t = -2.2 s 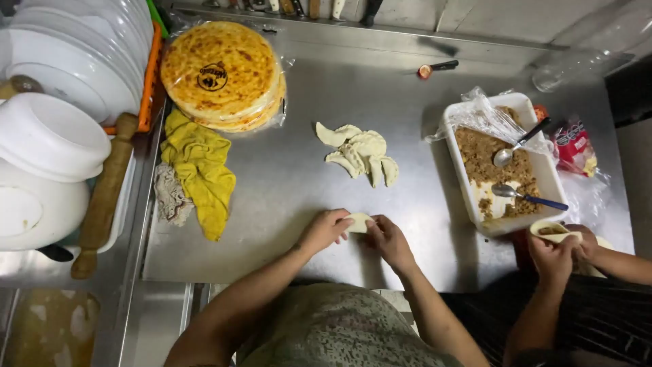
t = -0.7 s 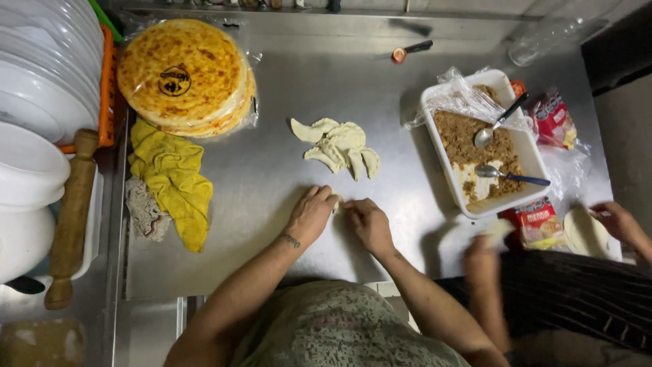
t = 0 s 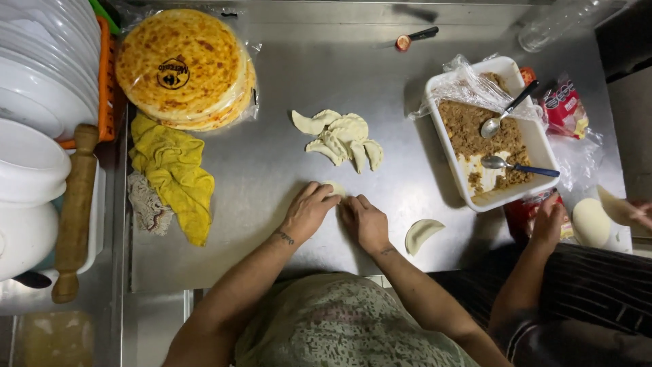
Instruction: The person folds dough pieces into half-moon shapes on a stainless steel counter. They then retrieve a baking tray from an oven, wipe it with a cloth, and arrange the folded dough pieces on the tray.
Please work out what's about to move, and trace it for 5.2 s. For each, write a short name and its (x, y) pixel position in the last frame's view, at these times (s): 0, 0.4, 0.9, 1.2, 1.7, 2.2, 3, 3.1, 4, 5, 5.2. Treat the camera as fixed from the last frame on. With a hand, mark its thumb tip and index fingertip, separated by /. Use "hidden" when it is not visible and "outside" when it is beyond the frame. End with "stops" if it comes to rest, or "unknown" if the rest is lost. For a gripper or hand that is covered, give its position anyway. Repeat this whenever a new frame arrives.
half-moon dough piece: (335, 193) (335, 193) (335, 190) (337, 193) (337, 191) (337, 192) (337, 194) (335, 192) (331, 194) (322, 193) (320, 191)
left hand: (331, 201)/(337, 200) (336, 202)/(333, 206) (342, 201)/(335, 208) (338, 200)/(336, 203) (336, 201)/(333, 205) (334, 201)/(339, 201) (334, 201)/(335, 194) (334, 202)/(335, 193) (325, 201)/(324, 189) (313, 211)/(317, 194) (312, 210)/(314, 197)
right hand: (345, 212)/(347, 206) (343, 212)/(346, 207) (341, 207)/(345, 207) (352, 222)/(347, 207) (355, 225)/(344, 207) (362, 214)/(353, 197) (355, 202)/(346, 192) (352, 209)/(340, 199) (343, 194)/(330, 186) (338, 195)/(334, 194) (342, 190)/(340, 192)

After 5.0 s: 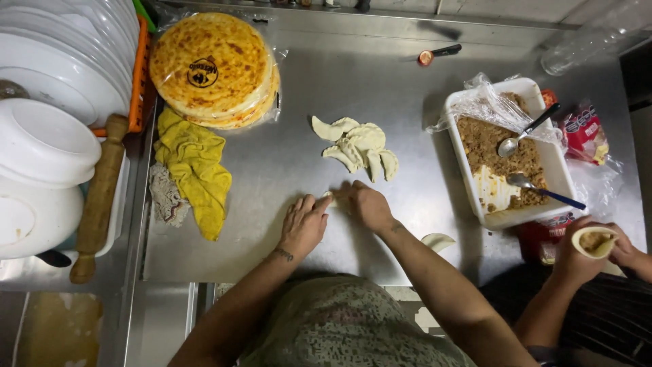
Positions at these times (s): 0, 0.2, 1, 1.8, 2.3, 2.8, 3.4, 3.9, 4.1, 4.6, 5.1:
half-moon dough piece: (334, 200) (333, 197) (327, 202) (339, 201) (339, 199) (344, 202) (348, 203) (333, 162) (321, 146) stops
half-moon dough piece: (437, 242) (437, 242) (437, 242) (437, 242) (437, 242) (437, 242) (437, 242) (432, 250) (427, 253) (352, 205) (353, 195)
left hand: (325, 217)/(329, 200) (323, 215)/(327, 202) (317, 221)/(319, 211) (317, 224)/(313, 201) (327, 225)/(327, 200) (344, 210)/(351, 205) (352, 209)/(357, 202) (338, 169)/(343, 164) (335, 158)/(343, 148) (341, 209)/(341, 204) (361, 215)/(362, 200)
right hand: (350, 202)/(346, 201) (355, 198)/(352, 200) (343, 206)/(341, 207) (339, 228)/(325, 208) (354, 216)/(357, 212) (356, 216)/(357, 212) (369, 246)/(373, 244) (443, 250)/(432, 232) (437, 262)/(436, 243) (363, 216)/(357, 222) (359, 209)/(361, 216)

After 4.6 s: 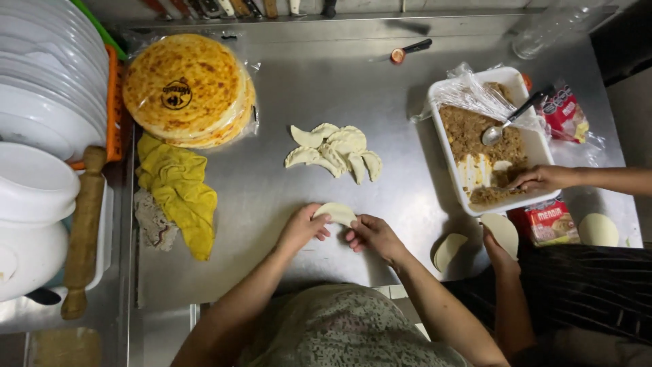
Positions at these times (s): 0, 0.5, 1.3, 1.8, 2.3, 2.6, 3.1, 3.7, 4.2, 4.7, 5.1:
half-moon dough piece: (335, 213) (334, 204) (338, 209) (340, 209) (334, 208) (331, 206) (327, 207) (321, 209) stops
left hand: (330, 216)/(329, 211) (348, 220)/(348, 206) (336, 213)/(336, 218) (336, 205)/(332, 211) (328, 215)/(331, 206) (323, 213)/(324, 204) (316, 218)/(320, 205) (311, 225)/(312, 208) (314, 231)/(311, 214) (311, 229)/(311, 214) (307, 228)/(312, 211)
right hand: (351, 222)/(346, 228) (346, 215)/(349, 221) (355, 229)/(348, 218) (364, 220)/(352, 211) (351, 216)/(340, 204) (355, 201)/(340, 193) (340, 203)/(328, 198) (341, 206)/(337, 208) (339, 213)/(332, 216) (332, 220)/(330, 216) (327, 206)/(316, 202)

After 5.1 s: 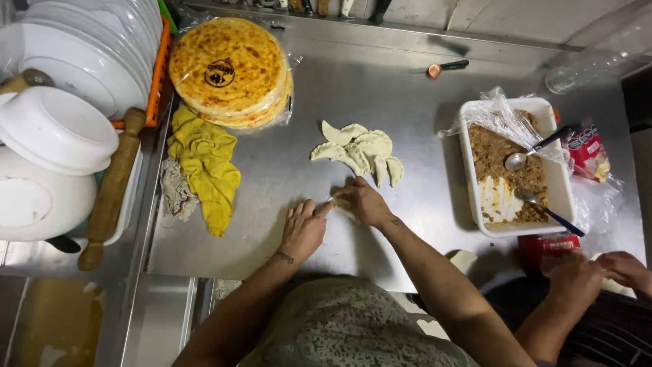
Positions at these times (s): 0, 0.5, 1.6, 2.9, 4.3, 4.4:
half-moon dough piece: (340, 204) (338, 203) (344, 210) (331, 156) (317, 174) (317, 174)
half-moon dough piece: hidden (430, 237) (430, 237) (385, 245) (353, 212) (357, 213)
left hand: (324, 221)/(331, 205) (319, 222)/(326, 210) (328, 231)/(323, 202) (344, 184)/(345, 169) (349, 229)/(355, 218) (346, 224)/(354, 215)
right hand: (345, 203)/(335, 197) (350, 206)/(345, 205) (361, 231)/(360, 214) (380, 240)/(389, 231) (363, 245)/(357, 235) (364, 240)/(357, 231)

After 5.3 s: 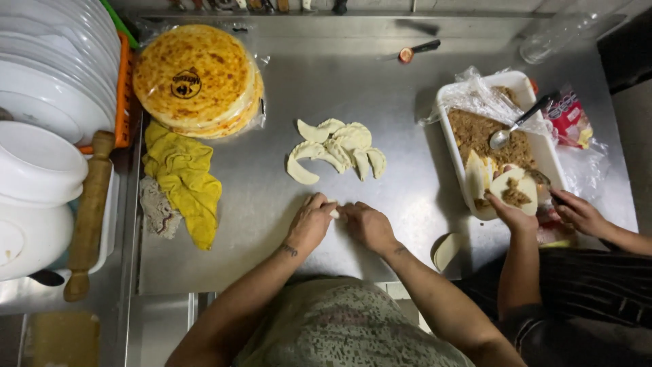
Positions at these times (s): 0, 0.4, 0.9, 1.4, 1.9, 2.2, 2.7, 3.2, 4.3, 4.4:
half-moon dough piece: (334, 210) (330, 211) (331, 216) (328, 216) (327, 216) (325, 215) (320, 219) (320, 224) (337, 215) (338, 209)
left hand: (332, 217)/(335, 206) (326, 218)/(328, 205) (325, 220)/(324, 205) (322, 230)/(317, 211) (322, 241)/(316, 217) (320, 243)/(316, 217) (320, 244)/(315, 231) (319, 246)/(315, 242) (330, 226)/(338, 201) (333, 213)/(339, 200)
right hand: (349, 221)/(341, 216) (348, 218)/(337, 213) (330, 212)/(325, 205) (323, 206)/(317, 203) (333, 207)/(332, 204) (325, 208)/(321, 209) (334, 210)/(330, 206) (322, 225)/(326, 232) (434, 210)/(434, 198) (433, 209)/(435, 203)

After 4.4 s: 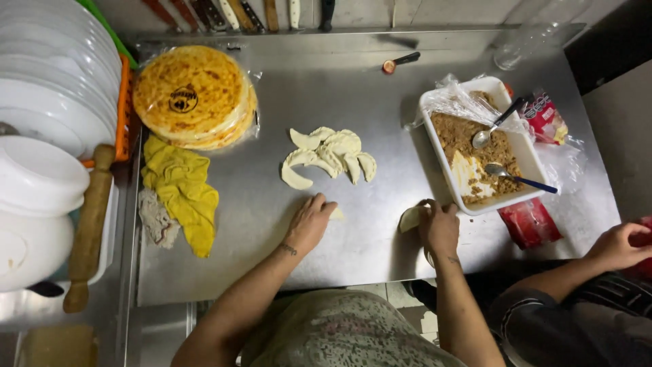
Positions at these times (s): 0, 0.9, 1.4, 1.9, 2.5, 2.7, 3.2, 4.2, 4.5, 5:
half-moon dough piece: (332, 213) (310, 165) stops
half-moon dough piece: (411, 217) (340, 218) (345, 221) (344, 223) (345, 224) (342, 225) (340, 220) (334, 224) (335, 228) (334, 231)
left hand: (327, 217)/(333, 205) (331, 222)/(331, 205) (345, 241)/(350, 219) (343, 231)/(349, 224) (345, 229)/(347, 222) (339, 230)/(339, 219) (333, 228)/(331, 216) (325, 237)/(324, 222) (325, 243)/(323, 222) (326, 248)/(322, 225)
right hand: (423, 209)/(425, 203) (347, 225)/(348, 226) (360, 238)/(358, 227) (360, 247)/(351, 231) (353, 237)/(347, 227) (359, 231)/(350, 222) (358, 215)/(344, 208) (332, 214)/(325, 212) (338, 217)/(328, 219) (344, 217)/(345, 221)

